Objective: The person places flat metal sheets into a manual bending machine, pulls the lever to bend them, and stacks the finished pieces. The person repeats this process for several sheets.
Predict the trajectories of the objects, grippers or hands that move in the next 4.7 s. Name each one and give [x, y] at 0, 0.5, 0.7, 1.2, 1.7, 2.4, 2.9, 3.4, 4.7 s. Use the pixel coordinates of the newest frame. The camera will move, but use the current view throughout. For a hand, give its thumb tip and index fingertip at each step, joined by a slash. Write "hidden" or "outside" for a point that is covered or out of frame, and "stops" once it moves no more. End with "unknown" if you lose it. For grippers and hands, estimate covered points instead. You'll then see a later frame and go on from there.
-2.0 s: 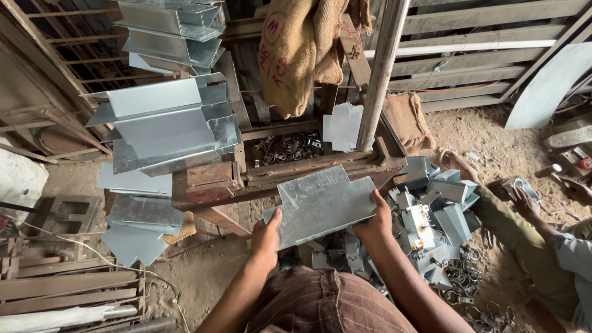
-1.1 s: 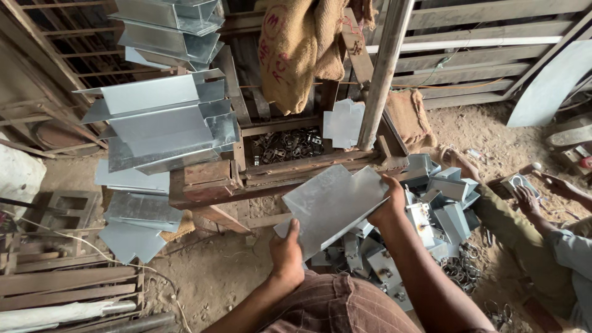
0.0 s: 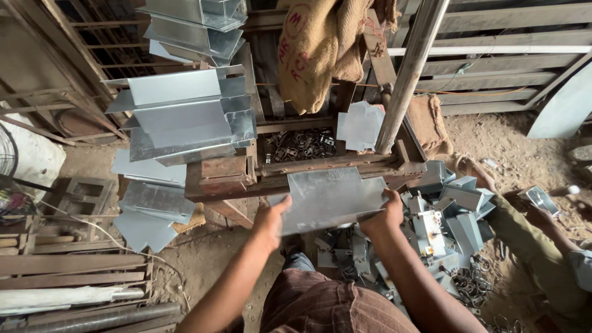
notched galvanized metal sheet: [328, 201] [330, 197] [330, 196] [328, 189] stops
left hand: [289, 198]/[291, 199] [291, 194]/[293, 195] [290, 192]/[291, 192] [290, 193]/[288, 200] [284, 193]/[282, 189] stops
right hand: [387, 188]/[380, 191] [384, 183]/[376, 181] [384, 183]/[376, 182] [383, 187]/[370, 184] [370, 182]/[367, 186] [372, 178]/[370, 186] stops

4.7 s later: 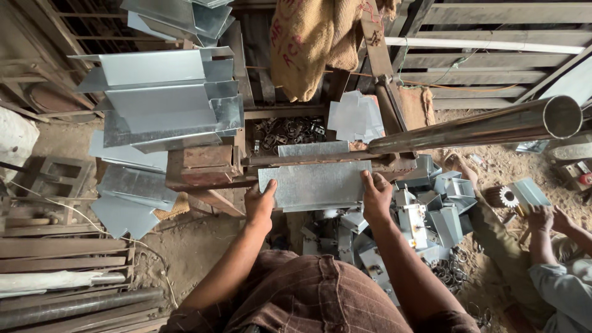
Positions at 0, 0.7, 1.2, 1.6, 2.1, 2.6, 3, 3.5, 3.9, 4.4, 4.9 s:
steel pipe lever of the bending machine: [467, 131] [467, 131] [467, 131] [467, 131] [467, 131] [467, 131] [448, 151] [436, 257] [411, 213] [384, 216] [391, 229]
left hand: [274, 181]/[273, 179] [275, 180]/[274, 176] [274, 180]/[272, 176] [273, 179]/[272, 176] [274, 178]/[272, 175] [265, 180]/[261, 180] [341, 209]/[338, 188] [348, 189]/[341, 184] [347, 194]/[339, 199] [352, 200]/[341, 200] [350, 190]/[343, 187]
right hand: [366, 172]/[362, 178] [366, 171]/[361, 175] [365, 170]/[360, 175] [364, 170]/[360, 178] [362, 169]/[359, 176] [416, 154]/[414, 155] [590, 101]/[514, 128] outside [395, 316]/[392, 268] [375, 290]/[367, 277] [412, 274]/[408, 259]

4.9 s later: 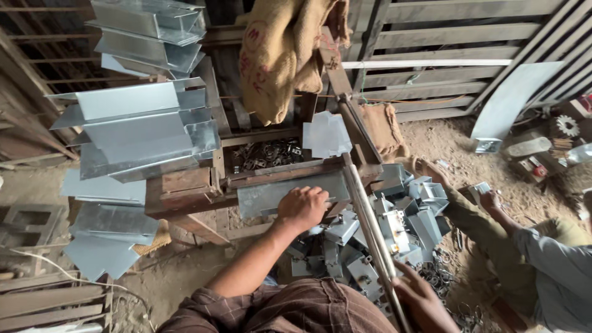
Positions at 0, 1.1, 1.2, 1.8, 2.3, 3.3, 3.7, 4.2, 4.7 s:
notched galvanized metal sheet: [291, 191] [301, 168] [300, 170] [329, 195] [299, 185] [306, 187] [312, 174] stops
steel pipe lever of the bending machine: [373, 236] [365, 83] stops
left hand: [330, 203]/[323, 201] [330, 148]/[308, 149] [332, 155]/[308, 151] [312, 217]/[302, 185] [270, 228]/[250, 187] [318, 201]/[316, 179] [316, 180]/[311, 153] [313, 183]/[308, 153] [311, 183]/[307, 152]
right hand: [397, 276]/[393, 263] [336, 174]/[350, 162] [334, 172]/[339, 170] [342, 226]/[344, 227] [310, 231]/[306, 225] [342, 249]/[364, 218] [349, 257]/[365, 236] [355, 262]/[364, 247] [360, 268]/[366, 254]

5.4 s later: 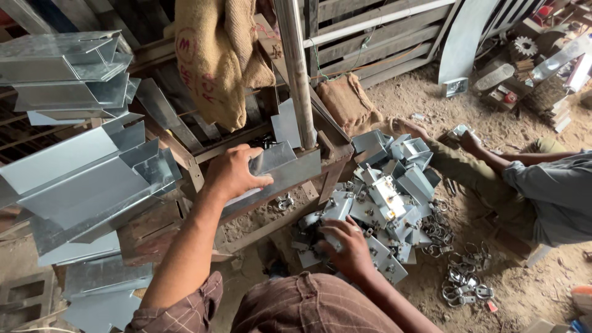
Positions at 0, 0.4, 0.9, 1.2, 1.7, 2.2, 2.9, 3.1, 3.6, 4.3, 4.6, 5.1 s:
notched galvanized metal sheet: [270, 176] [267, 166] [267, 159] [268, 158] [263, 162] [264, 166] [262, 192] [264, 190] [266, 186] [265, 166] stops
steel pipe lever of the bending machine: [296, 72] [296, 72] [296, 72] [296, 72] [296, 72] [296, 72] [357, 222] [364, 225] [374, 164] [324, 79] [297, 58] [297, 58]
left hand: [271, 182]/[260, 148] [257, 171]/[252, 156] [255, 163]/[252, 150] [253, 162]/[256, 144] [269, 166]/[251, 140] [271, 179]/[259, 150] [277, 198]/[276, 200] [280, 197]/[281, 194] [286, 189]/[279, 182] [283, 169]/[265, 144] [280, 155]/[259, 140] [276, 149]/[260, 133]
right hand: [318, 243]/[320, 225] [245, 201]/[240, 159] [249, 201]/[242, 161] [251, 201]/[246, 158] [317, 243]/[319, 203] [417, 258]/[389, 233] [422, 251]/[381, 232] [467, 252]/[413, 219] [558, 146]/[475, 101] [429, 57]/[399, 28] [314, 134]/[327, 117] [291, 154]/[305, 138]

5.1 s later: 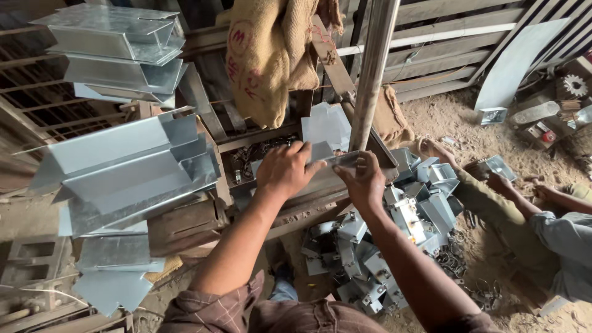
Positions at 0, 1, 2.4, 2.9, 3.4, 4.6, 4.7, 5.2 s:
notched galvanized metal sheet: [308, 178] [317, 209] [304, 192] [302, 195] [287, 265] [143, 272] [138, 276] [127, 253]
left hand: [323, 165]/[308, 145] [330, 228]/[330, 184] [296, 229]/[300, 225] [294, 230]/[297, 225] [252, 311]/[259, 302] outside outside outside
right hand: [335, 172]/[351, 158] [350, 223]/[354, 214] [408, 323]/[406, 316] [409, 326]/[406, 317] [365, 306]/[364, 294] [178, 316]/[164, 257] [170, 307]/[153, 256] [159, 270]/[134, 239]

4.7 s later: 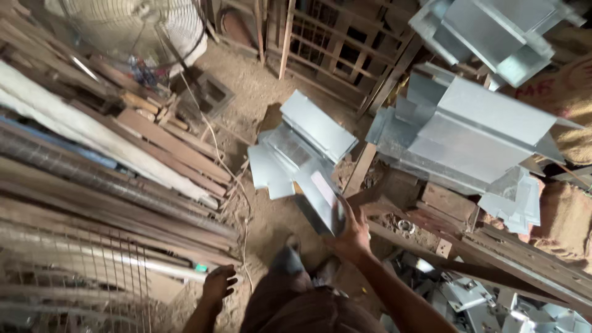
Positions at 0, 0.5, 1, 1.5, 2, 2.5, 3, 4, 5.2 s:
notched galvanized metal sheet: [321, 197] [297, 168] [301, 161] [302, 165] [307, 165] [304, 163] [308, 163] [306, 159] [309, 158]
left hand: [233, 267]/[236, 265] [225, 264]/[227, 264] [211, 229]/[211, 230] [211, 234]/[212, 234] [218, 238]/[218, 237] [219, 239]/[219, 241] [219, 244]/[219, 246] [223, 245]/[223, 247] [267, 174]/[261, 174]
right hand: [323, 238]/[343, 194] [305, 196]/[310, 162] [304, 179]/[306, 152] [301, 185]/[307, 159] [303, 183]/[307, 161] [313, 185]/[307, 159] [316, 185]/[311, 158] [306, 178]/[298, 157] [310, 231]/[313, 222]

